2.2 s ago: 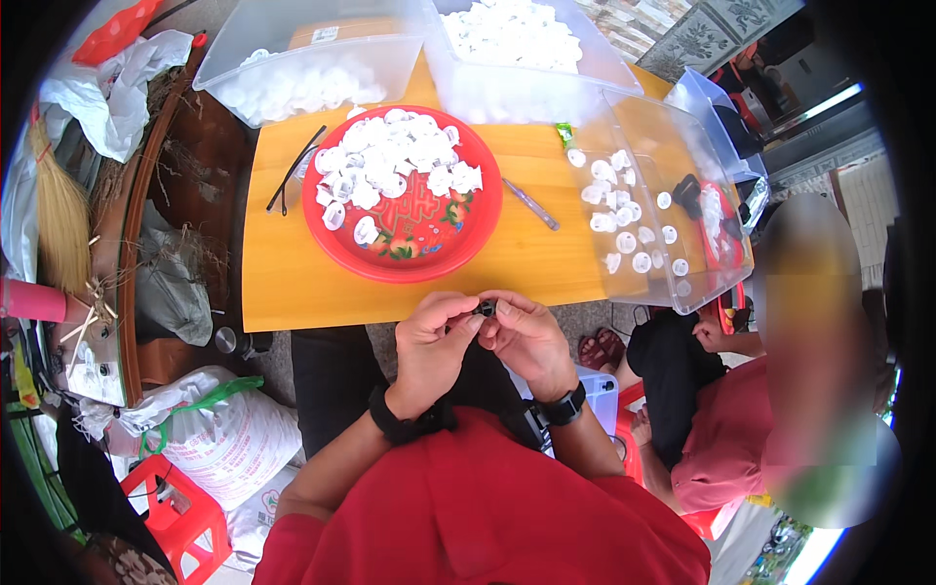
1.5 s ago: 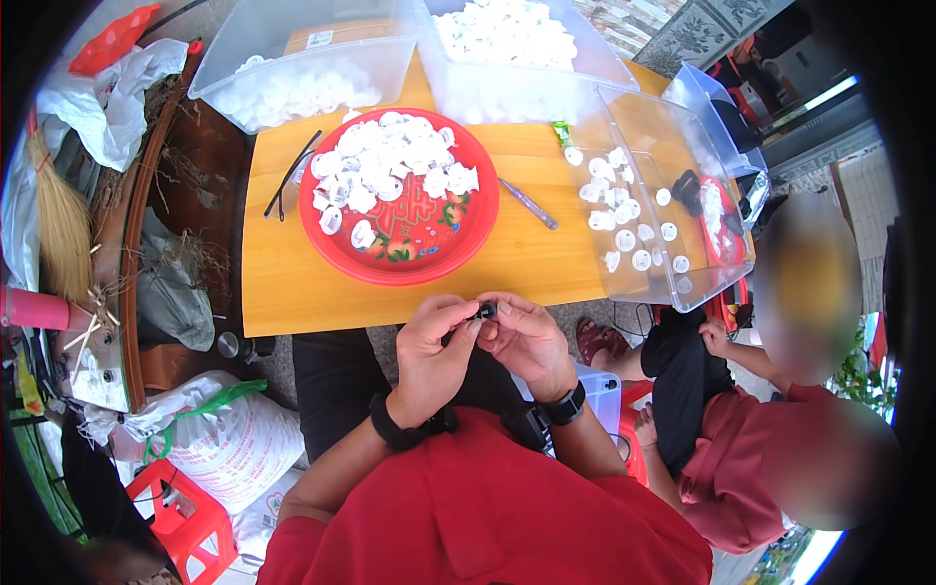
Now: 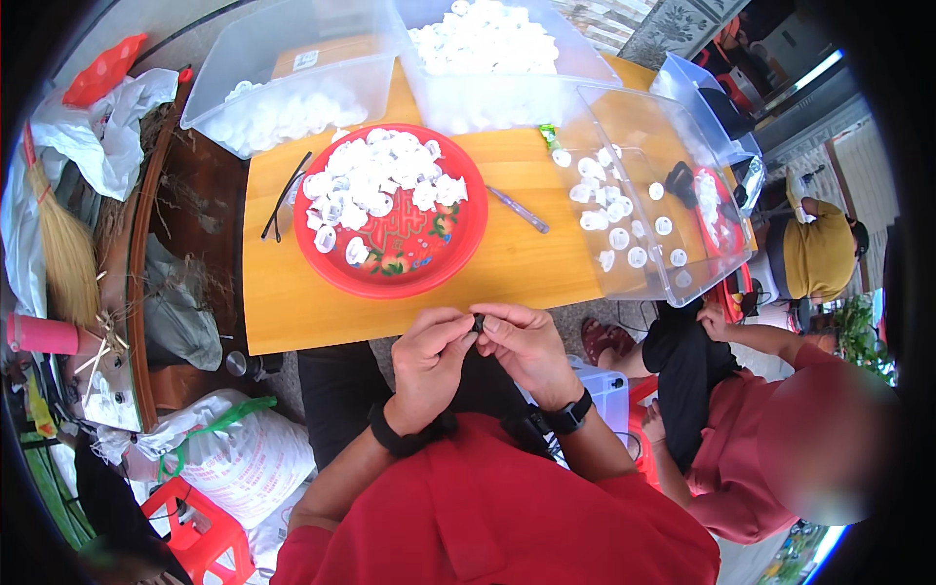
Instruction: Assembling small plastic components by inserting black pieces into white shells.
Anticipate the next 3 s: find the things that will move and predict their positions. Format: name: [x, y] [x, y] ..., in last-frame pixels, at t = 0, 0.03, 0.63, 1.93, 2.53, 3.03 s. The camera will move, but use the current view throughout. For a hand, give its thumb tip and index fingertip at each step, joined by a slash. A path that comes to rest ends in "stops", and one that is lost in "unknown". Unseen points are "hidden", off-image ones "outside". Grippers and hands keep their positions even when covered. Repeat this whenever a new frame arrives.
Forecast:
small black plastic cap: [478, 322] [477, 323] [474, 346] [468, 350] [484, 328] [855, 341]
left hand: [469, 334]/[472, 321] [469, 335]/[472, 322] [471, 364]/[465, 340] [473, 365]/[477, 334] [480, 345]/[483, 316] [452, 326]/[449, 293]
right hand: [492, 322]/[478, 307] [491, 322]/[477, 307] [484, 342]/[467, 333] [482, 352]/[460, 338] [497, 330]/[474, 324] [830, 350]/[829, 325]

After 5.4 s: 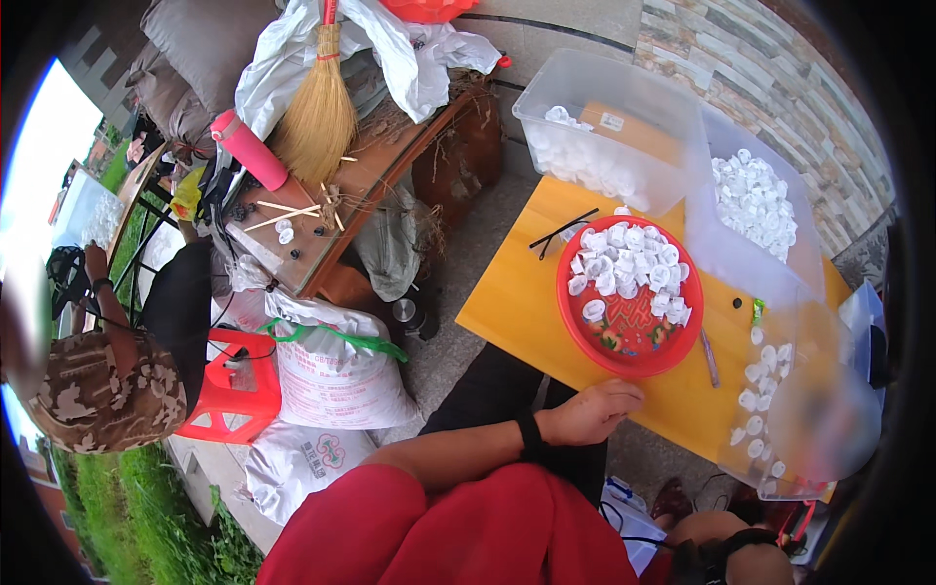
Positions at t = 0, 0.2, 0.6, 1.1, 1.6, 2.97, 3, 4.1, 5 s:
left hand: [618, 413]/[633, 405] [616, 410]/[631, 402] [616, 413]/[627, 402] outside/[671, 583] outside outside outside [662, 494]/[681, 483] outside

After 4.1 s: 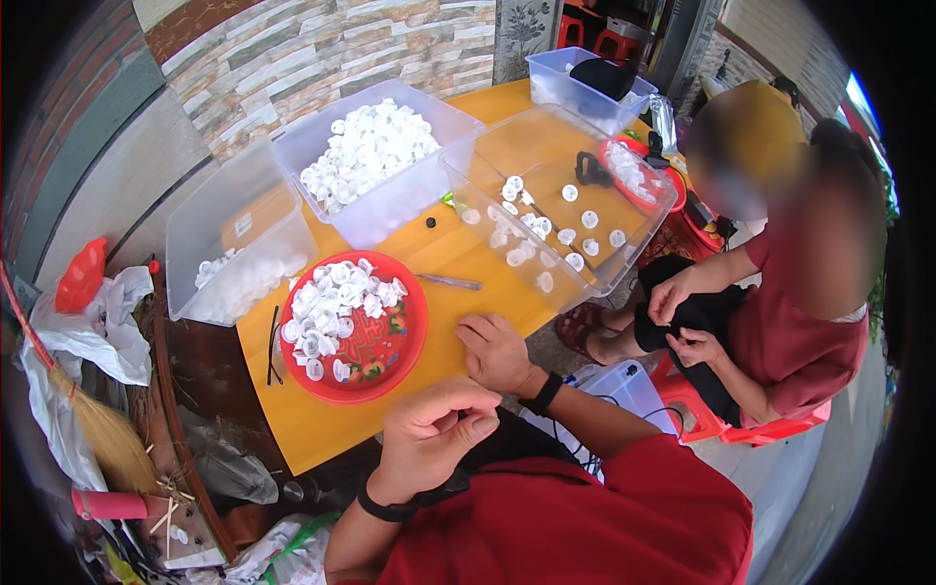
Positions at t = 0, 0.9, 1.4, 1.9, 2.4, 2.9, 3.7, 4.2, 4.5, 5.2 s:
small black plastic cap: [431, 222] hidden hidden [438, 366] [431, 374] [435, 378] [445, 389] [435, 386] [436, 387] [442, 400]
left hand: [499, 428]/[501, 407] outside outside/[538, 577] [436, 378]/[424, 353] [429, 381]/[425, 362] [433, 381]/[429, 369] [440, 393]/[437, 382] [434, 393]/[428, 378] [433, 394]/[431, 378] [442, 403]/[440, 389]
right hand: [474, 351]/[463, 331] [436, 228]/[434, 224] [435, 242]/[434, 241] [438, 361]/[425, 357] [435, 364]/[423, 365] [439, 367]/[433, 369] [450, 381]/[449, 382] [436, 372]/[438, 383] [442, 377]/[439, 379] [451, 389]/[445, 388]

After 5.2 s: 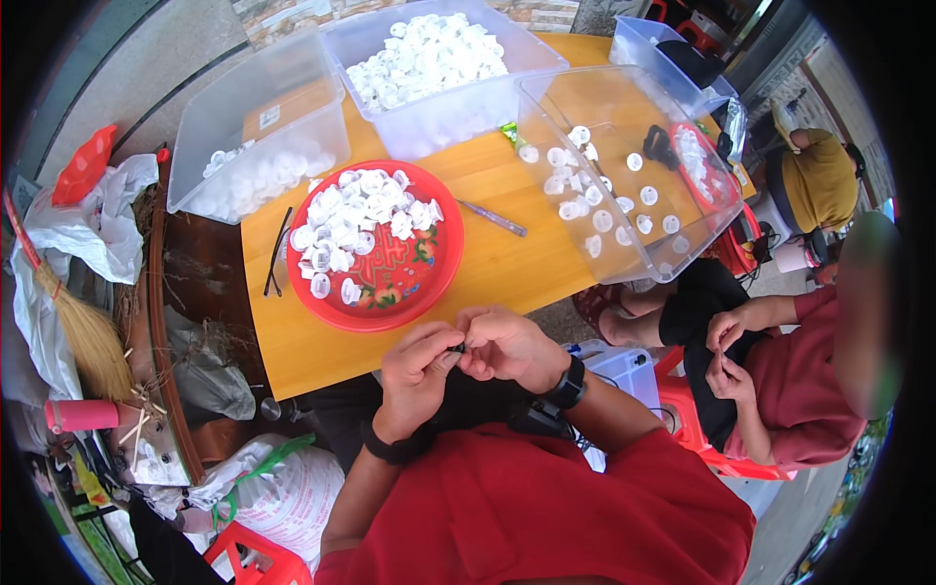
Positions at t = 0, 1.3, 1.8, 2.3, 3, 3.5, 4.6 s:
small black plastic cap: [458, 348] [461, 353] [454, 340] [465, 334] [499, 257] stops
small black plastic housing: hidden hidden [437, 330] [438, 332] [440, 336] [458, 342] [451, 348]
left hand: [458, 352]/[461, 336] [459, 356]/[466, 338] [435, 339]/[437, 321] [445, 334]/[451, 330] [426, 331]/[436, 326] [443, 342]/[454, 327] [438, 353]/[443, 337]
right hand: [470, 339]/[464, 335] [470, 348]/[459, 344] [465, 337]/[459, 334] [468, 337]/[467, 330] [503, 293]/[499, 279] [472, 333]/[463, 325] [512, 287]/[508, 282]

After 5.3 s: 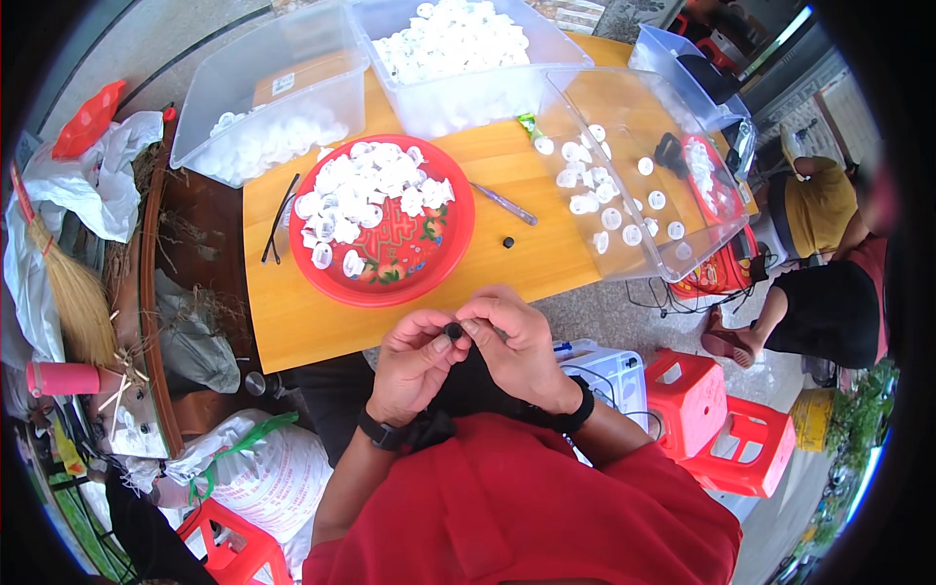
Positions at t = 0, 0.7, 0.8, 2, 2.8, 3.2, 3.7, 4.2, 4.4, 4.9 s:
small black plastic cap: [507, 241] [507, 241] [507, 241] hidden [472, 308] [463, 319] [463, 325] [481, 293] [487, 281] [501, 255]
left hand: [443, 340]/[448, 319] [445, 328]/[448, 312] [446, 326]/[449, 310] [445, 314]/[444, 307] [446, 323]/[455, 308] [441, 323]/[447, 309] [456, 328]/[455, 318] [426, 315]/[437, 311] [428, 314]/[440, 311] [430, 324]/[448, 314]
right hand: [471, 322]/[464, 318] [490, 271]/[486, 262] [489, 274]/[484, 265] [509, 248]/[506, 233] [490, 305]/[470, 300] [480, 312]/[459, 309] [476, 320]/[459, 316] [507, 261]/[505, 250] [493, 285]/[485, 265] [464, 313]/[457, 304]

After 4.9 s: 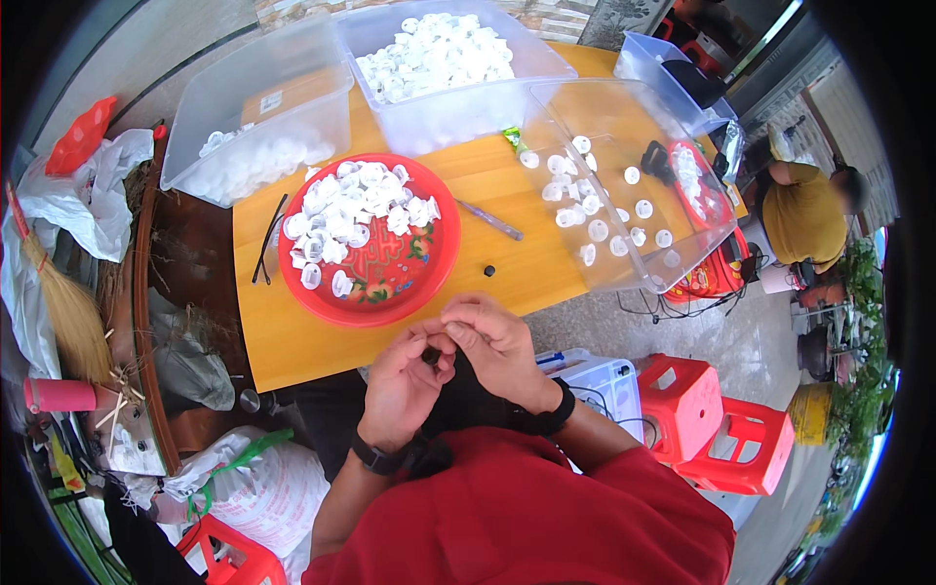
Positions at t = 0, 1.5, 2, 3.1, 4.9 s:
small black plastic housing: [431, 355] [400, 340] stops
left hand: [418, 341]/[435, 331] [397, 354]/[391, 330] [403, 356]/[391, 332] [397, 351]/[397, 334] [403, 351]/[402, 332]
right hand: [451, 330]/[444, 321] [421, 339]/[410, 327] [424, 343]/[411, 327] [426, 343]/[414, 329] [426, 355]/[426, 349]

